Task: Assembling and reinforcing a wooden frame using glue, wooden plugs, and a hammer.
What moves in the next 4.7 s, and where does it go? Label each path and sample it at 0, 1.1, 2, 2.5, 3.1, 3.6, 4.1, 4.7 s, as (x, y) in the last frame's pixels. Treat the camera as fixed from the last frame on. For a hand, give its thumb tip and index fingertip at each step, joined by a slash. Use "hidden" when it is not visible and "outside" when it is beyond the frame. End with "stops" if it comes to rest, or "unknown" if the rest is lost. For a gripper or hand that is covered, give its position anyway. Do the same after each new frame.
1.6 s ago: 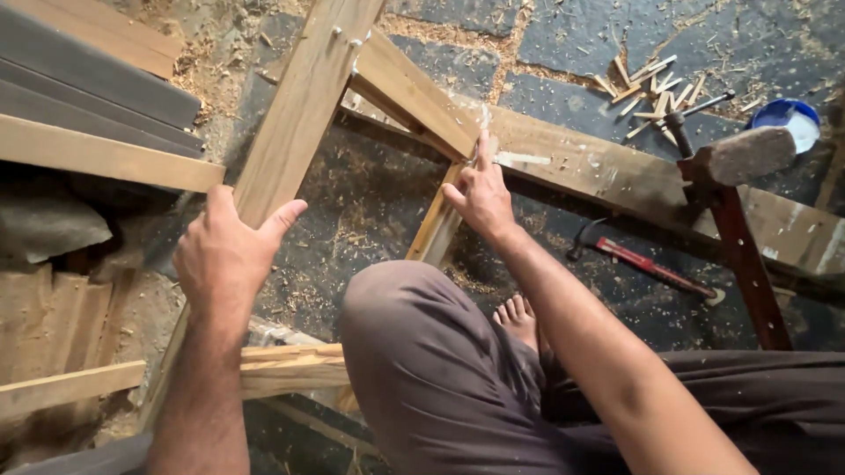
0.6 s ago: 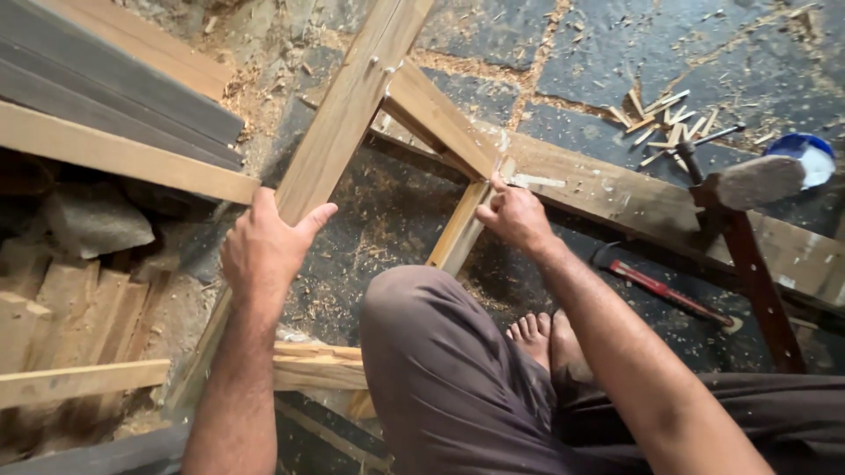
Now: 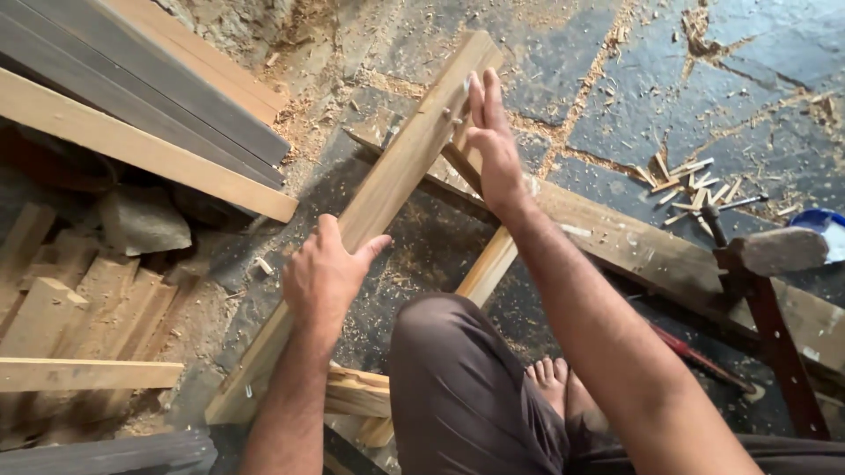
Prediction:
rectangular wooden frame: (380, 198) (379, 199) (375, 202) (386, 201) (398, 198) (388, 202) stops
left hand: (388, 238)/(332, 238) (388, 240)/(332, 242) (390, 239)/(333, 236) (401, 240)/(342, 238) (411, 238)/(352, 239) (398, 242)/(342, 243) (400, 239)/(343, 239) (401, 235)/(342, 233)
right hand: (470, 135)/(491, 68) (469, 118)/(487, 58) (491, 172)/(464, 178) (451, 151)/(427, 163) (555, 147)/(535, 167) (477, 152)/(497, 161) (528, 184)/(535, 201) (533, 254)/(532, 242)

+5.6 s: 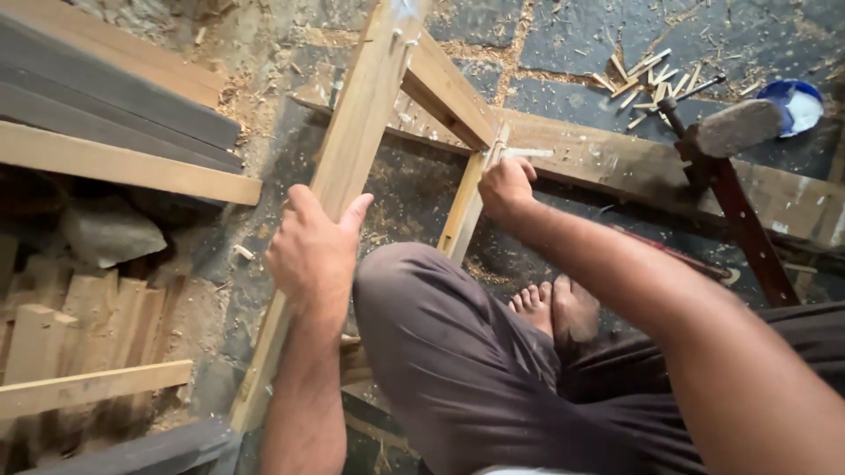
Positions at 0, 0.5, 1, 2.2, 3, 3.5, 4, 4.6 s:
rectangular wooden frame: (346, 158) (298, 117) (298, 162) (358, 162) (355, 160) (374, 162) (341, 129) (325, 138)
left hand: (368, 197)/(304, 208) (325, 155)/(269, 158) (311, 110)/(269, 88) (386, 99)/(364, 106) (375, 145)/(346, 139) (405, 121)/(366, 107) (355, 156)/(316, 134) (342, 175)/(303, 148)
right hand: (498, 191)/(506, 186) (507, 190)/(524, 182) (493, 202)/(487, 201) (420, 239)/(402, 247) (402, 243)/(428, 236) (407, 245)/(407, 242) (452, 170)/(435, 172) (393, 97)/(416, 10)

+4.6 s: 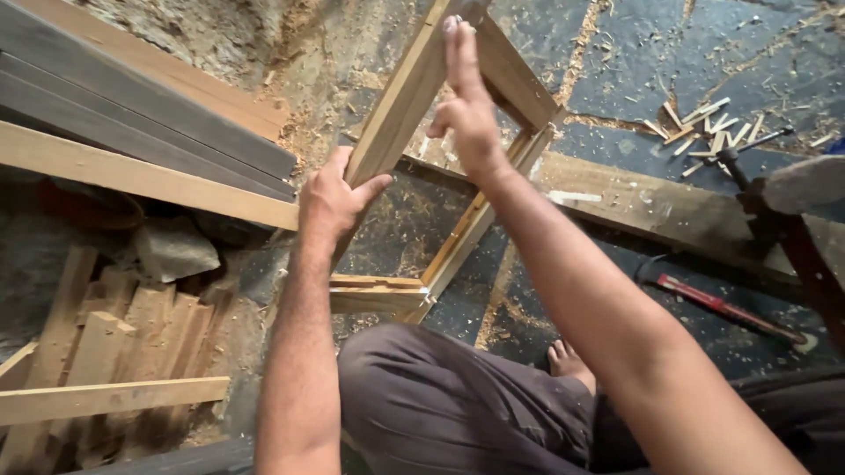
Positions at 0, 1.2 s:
right hand: (445, 109)/(472, 28) (483, 201)/(500, 213)

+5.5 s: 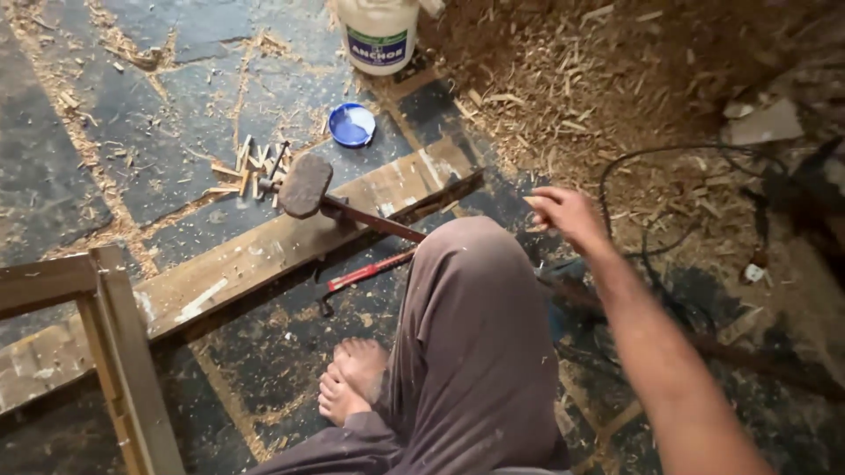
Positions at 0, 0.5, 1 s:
right hand: (539, 198)/(535, 190) (542, 189)/(539, 182) (553, 162)/(551, 150)

